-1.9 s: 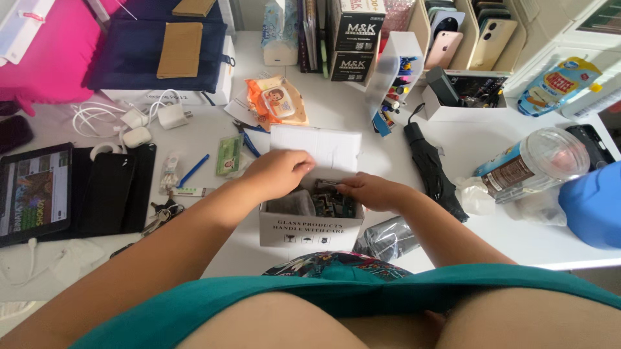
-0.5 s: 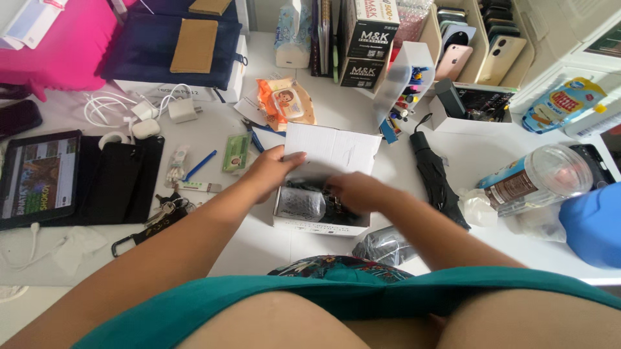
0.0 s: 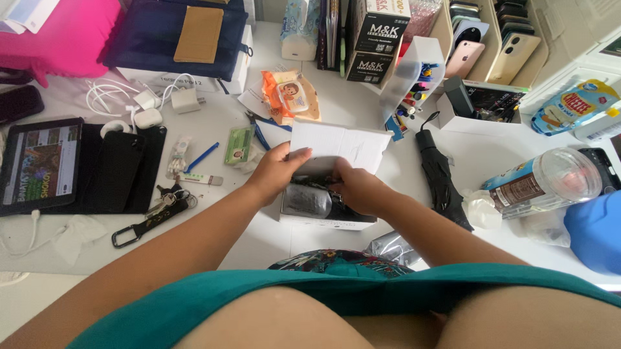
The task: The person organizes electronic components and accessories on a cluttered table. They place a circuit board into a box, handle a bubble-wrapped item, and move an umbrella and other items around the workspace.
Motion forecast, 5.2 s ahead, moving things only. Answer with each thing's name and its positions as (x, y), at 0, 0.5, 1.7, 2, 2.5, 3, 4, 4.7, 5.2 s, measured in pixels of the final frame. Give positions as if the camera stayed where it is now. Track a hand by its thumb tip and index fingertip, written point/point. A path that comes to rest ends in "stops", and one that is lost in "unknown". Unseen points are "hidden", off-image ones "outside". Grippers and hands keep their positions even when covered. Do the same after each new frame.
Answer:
white cardboard box with printed lid: (330, 188) (336, 197) (332, 190) (333, 194) (333, 187) (337, 176) (333, 176) (333, 183) (335, 183)
dark circuit board: (335, 191) (341, 191) (341, 189) (341, 188) (341, 183) (351, 179) (346, 180) hidden hidden
left hand: (307, 152)/(309, 153) (303, 159)/(293, 156) (327, 170)/(295, 159) (316, 168)/(303, 157) (314, 160)/(282, 136) (340, 185)/(344, 157) (343, 188)/(332, 158) (303, 174)/(292, 162) (305, 194)/(314, 173)
right hand: (332, 188)/(338, 178) (347, 185)/(338, 179) (350, 186)/(352, 177) (349, 177)/(348, 174) (354, 172)/(351, 170) (363, 169)/(366, 167) (362, 167)/(371, 156) (393, 188)/(362, 161) (360, 215)/(354, 178)

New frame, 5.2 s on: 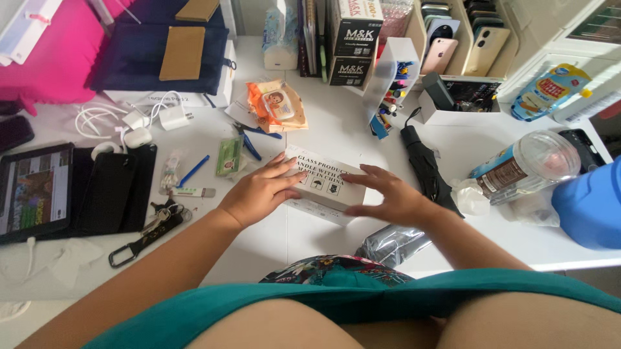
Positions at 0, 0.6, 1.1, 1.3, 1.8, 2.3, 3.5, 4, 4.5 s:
white cardboard box with printed lid: (325, 184) (324, 185) (322, 184) (321, 184) (321, 184) (345, 151) (350, 99) stops
left hand: (297, 197)/(305, 177) (295, 200)/(302, 182) (294, 199)/(301, 181) (295, 199)/(300, 182) (299, 197)/(303, 170) (274, 190)/(272, 169) (244, 194)/(244, 181) (250, 193)/(251, 181) (248, 196)/(249, 187)
right hand: (352, 213)/(344, 178) (338, 223)/(330, 198) (339, 192)/(364, 147) (323, 198)/(347, 152) (327, 214)/(326, 161) (332, 168)/(354, 134) (330, 113)/(339, 88) (351, 96)/(366, 74) (398, 83)/(426, 76)

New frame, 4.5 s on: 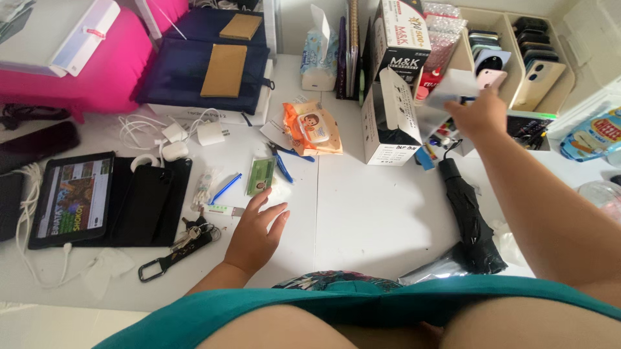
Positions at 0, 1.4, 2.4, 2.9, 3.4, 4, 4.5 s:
translucent white pen holder: (448, 111) (463, 114) (470, 116) (474, 117) (467, 118) (438, 107) (437, 110)
black folded umbrella: (470, 217) (497, 218) (424, 245) stops
black umbrella sleeve in clear plastic: (435, 269) (479, 287) (352, 258) (351, 254) (350, 257) (345, 253) (337, 250)
left hand: (286, 219)/(286, 209) (452, 302)/(446, 263) (376, 252)/(383, 237) (361, 249)/(361, 236) (367, 243)/(369, 230) (358, 252)/(360, 239) (343, 261)/(345, 247)
right hand: (445, 107)/(476, 101) (458, 230)/(489, 208) (473, 102)/(501, 114) (521, 76)/(515, 99) (464, 109)/(510, 87) (436, 99)/(459, 97) (468, 139)/(471, 139)

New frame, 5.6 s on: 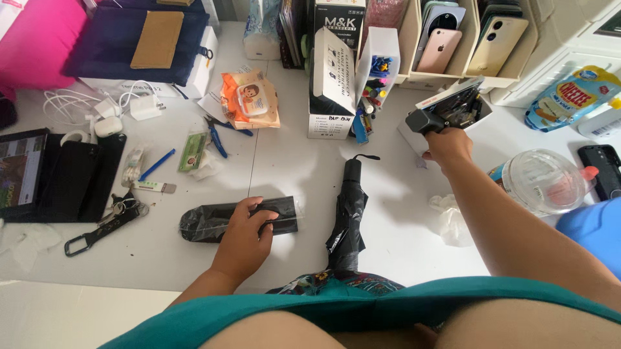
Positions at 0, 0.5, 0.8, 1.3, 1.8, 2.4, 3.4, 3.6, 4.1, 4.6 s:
black umbrella sleeve in clear plastic: (239, 219) (238, 220) (238, 219) (236, 215) (244, 221) (257, 227) stops
open white box of electronic parts: (446, 116) (441, 115) (440, 122) (440, 122) (440, 122) (454, 125) (428, 117) (432, 113) stops
long dark rectangular case: (425, 122) (409, 113) (412, 114) (427, 104) (460, 117) (448, 125) (438, 114) stops
clear plastic jar with label: (539, 182) (539, 182) (539, 182) (539, 182) (539, 182) (539, 182) (539, 182) (539, 182) (543, 191) (532, 113)
left hand: (270, 228)/(274, 219) (266, 235)/(272, 225) (257, 233)/(262, 223) (253, 236)/(258, 226) (251, 230)/(257, 218) (326, 252)/(329, 242) (301, 271)/(303, 259) (314, 264)/(315, 252) (361, 244)/(361, 232) (372, 247)/(333, 217)
right hand: (428, 133)/(429, 142) (406, 146)/(410, 140) (431, 117)/(442, 89) (423, 107)/(441, 84) (487, 105)/(487, 106) (466, 112)/(471, 126) (454, 123)/(443, 124) (467, 113)/(465, 119) (553, 178)/(537, 167) (541, 107)/(539, 106)

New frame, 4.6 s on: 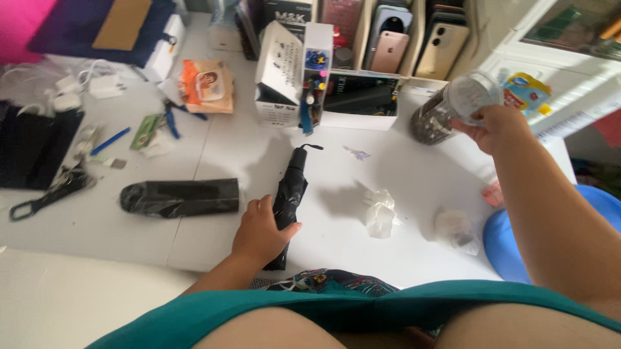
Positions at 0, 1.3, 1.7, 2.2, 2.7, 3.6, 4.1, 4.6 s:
black folded umbrella: (287, 206) (286, 205) (286, 206) (285, 207) (286, 207) (285, 200) (240, 199) (152, 221)
clear plastic jar with label: (454, 109) (434, 99) stops
small clear plastic scrap: (360, 154) (360, 154) (360, 154) (328, 177) (370, 118) hidden hidden hidden
crumpled white tissue: (380, 212) (380, 212) (380, 212) (380, 212) (380, 212) (366, 202) (355, 185) (347, 207)
left hand: (298, 228)/(266, 198) (299, 226)/(268, 201) (293, 223)/(272, 212) (295, 225)/(269, 208) (298, 224)/(272, 205) (287, 207)/(291, 204) (242, 214)/(248, 204) (141, 237)/(154, 227)
right hand: (479, 109)/(480, 109) (413, 136)/(404, 140) (366, 154)/(365, 156) (322, 187)/(327, 173) (378, 115)/(376, 116) (376, 232)/(365, 211) (354, 217)/(349, 200) (355, 236)/(348, 209)

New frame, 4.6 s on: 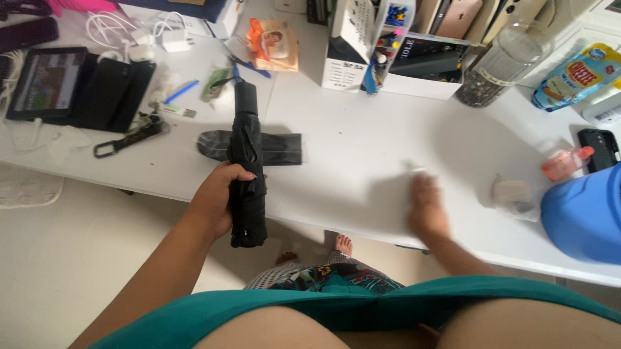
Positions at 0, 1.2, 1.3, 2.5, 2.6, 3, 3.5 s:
black folded umbrella: (246, 165) (260, 147) (279, 147) outside outside outside outside
crumpled white tissue: (418, 172) (421, 194) (441, 201) outside outside outside hidden
left hand: (248, 173)/(255, 167) (259, 156)/(265, 152) (278, 157)/(283, 152) outside outside outside outside
right hand: (421, 203)/(416, 175) (438, 198)/(437, 190) (455, 202)/(458, 189) outside outside outside outside

